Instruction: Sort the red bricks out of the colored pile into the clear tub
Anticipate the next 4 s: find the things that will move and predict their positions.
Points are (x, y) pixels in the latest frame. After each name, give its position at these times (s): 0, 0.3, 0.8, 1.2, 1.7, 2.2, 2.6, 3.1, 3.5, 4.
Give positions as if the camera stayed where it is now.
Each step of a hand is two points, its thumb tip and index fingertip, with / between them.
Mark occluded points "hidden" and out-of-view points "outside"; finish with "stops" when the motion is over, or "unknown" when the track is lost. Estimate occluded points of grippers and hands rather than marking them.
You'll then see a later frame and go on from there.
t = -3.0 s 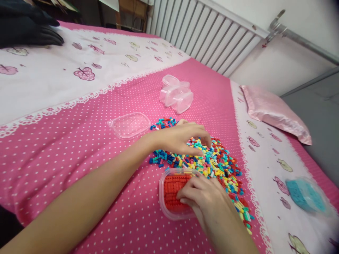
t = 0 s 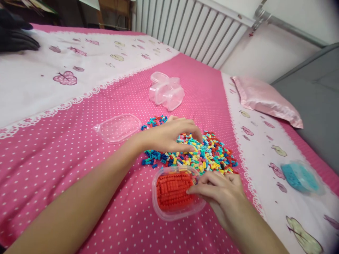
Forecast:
left hand: (197, 152)/(201, 145) (199, 153)/(203, 145) (198, 152)/(201, 146) (199, 152)/(201, 145) (198, 152)/(201, 145) (198, 151)/(201, 145) (198, 152)/(201, 146) (198, 149)/(202, 144) (197, 149)/(202, 143) (194, 142)/(194, 138)
right hand: (197, 184)/(185, 191) (182, 188)/(169, 198) (178, 187)/(167, 198) (169, 189)/(160, 196) (169, 188)/(159, 192) (172, 186)/(161, 190) (174, 189)/(163, 200) (204, 179)/(189, 186) (190, 179)/(180, 184) (222, 164)/(215, 159)

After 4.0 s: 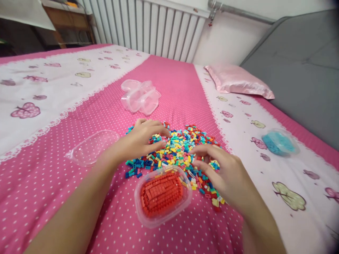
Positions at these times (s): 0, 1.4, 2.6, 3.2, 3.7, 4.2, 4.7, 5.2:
left hand: (169, 144)/(169, 139) (147, 135)/(149, 139) (178, 160)/(178, 159) (172, 151)/(175, 145) (172, 153)/(175, 148) stops
right hand: (196, 158)/(190, 155) (192, 155)/(182, 149) (176, 161)/(173, 157) (176, 177)/(170, 177) (171, 183)/(168, 191) (170, 184)/(168, 188) (170, 185)/(166, 187) (169, 183)/(175, 192)

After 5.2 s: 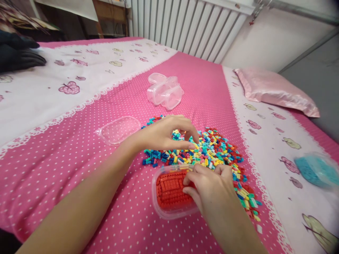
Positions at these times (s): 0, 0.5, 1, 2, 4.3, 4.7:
clear plastic tub of red bricks: (177, 191) (177, 191) (177, 191) (177, 191) (175, 181) (182, 181)
left hand: (198, 150)/(201, 146) (197, 149)/(199, 146) (197, 149)/(200, 145) (180, 132)/(186, 130) (173, 218)/(167, 159) (181, 202)/(179, 163)
right hand: (184, 178)/(189, 188) (185, 179)/(187, 188) (185, 179)/(186, 188) (221, 151)/(219, 145) unknown

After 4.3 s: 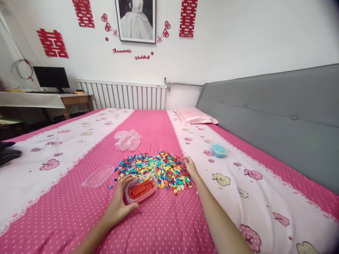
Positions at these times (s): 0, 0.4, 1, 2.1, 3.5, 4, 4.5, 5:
clear plastic tub of red bricks: (141, 189) (146, 188) (152, 186) (153, 205) stops
left hand: (139, 201)/(133, 178) (143, 195)/(139, 177) (150, 196)/(146, 174) (154, 216)/(149, 182) (156, 220)/(150, 184) (154, 221)/(150, 186) (154, 219)/(151, 186) (152, 222)/(149, 183)

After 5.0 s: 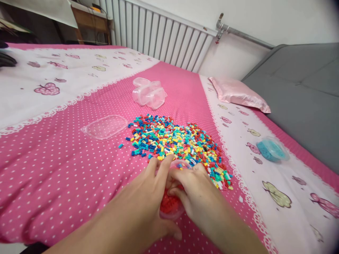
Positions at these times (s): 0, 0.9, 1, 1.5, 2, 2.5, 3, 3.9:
clear plastic tub of red bricks: (173, 190) (172, 191) (172, 191) (171, 191) (172, 191) (170, 185) (168, 178) (170, 178)
left hand: (172, 223)/(174, 160) (173, 225)/(173, 160) (173, 224)/(173, 160) (173, 222)/(175, 163) (174, 220)/(174, 162) (153, 215)/(162, 155) (157, 196)/(157, 149) (163, 191)/(160, 151)
right hand: (174, 189)/(168, 194) (169, 183)/(163, 188) (168, 183)/(162, 187) (170, 184)/(163, 189) (180, 177)/(168, 184) (225, 151)/(212, 146) (230, 158)/(218, 151) (241, 162)/(231, 153)

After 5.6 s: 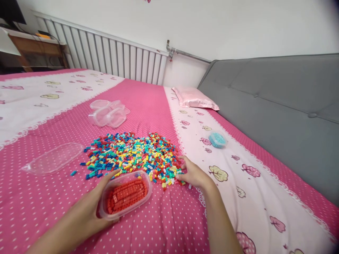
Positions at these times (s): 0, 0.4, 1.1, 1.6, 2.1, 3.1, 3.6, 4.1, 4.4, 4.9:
clear plastic tub of red bricks: hidden (127, 198) (128, 198) (127, 200) (125, 203) (123, 206) (123, 206) (123, 206) (124, 205) (127, 200)
right hand: (177, 177)/(176, 159) (179, 178)/(177, 170) (178, 172)/(176, 166) (144, 170)/(146, 166) (140, 183)/(133, 182) (146, 190)/(138, 191) (146, 192)/(138, 190) (146, 189)/(139, 193) (146, 187)/(141, 193) (180, 172)/(179, 171)

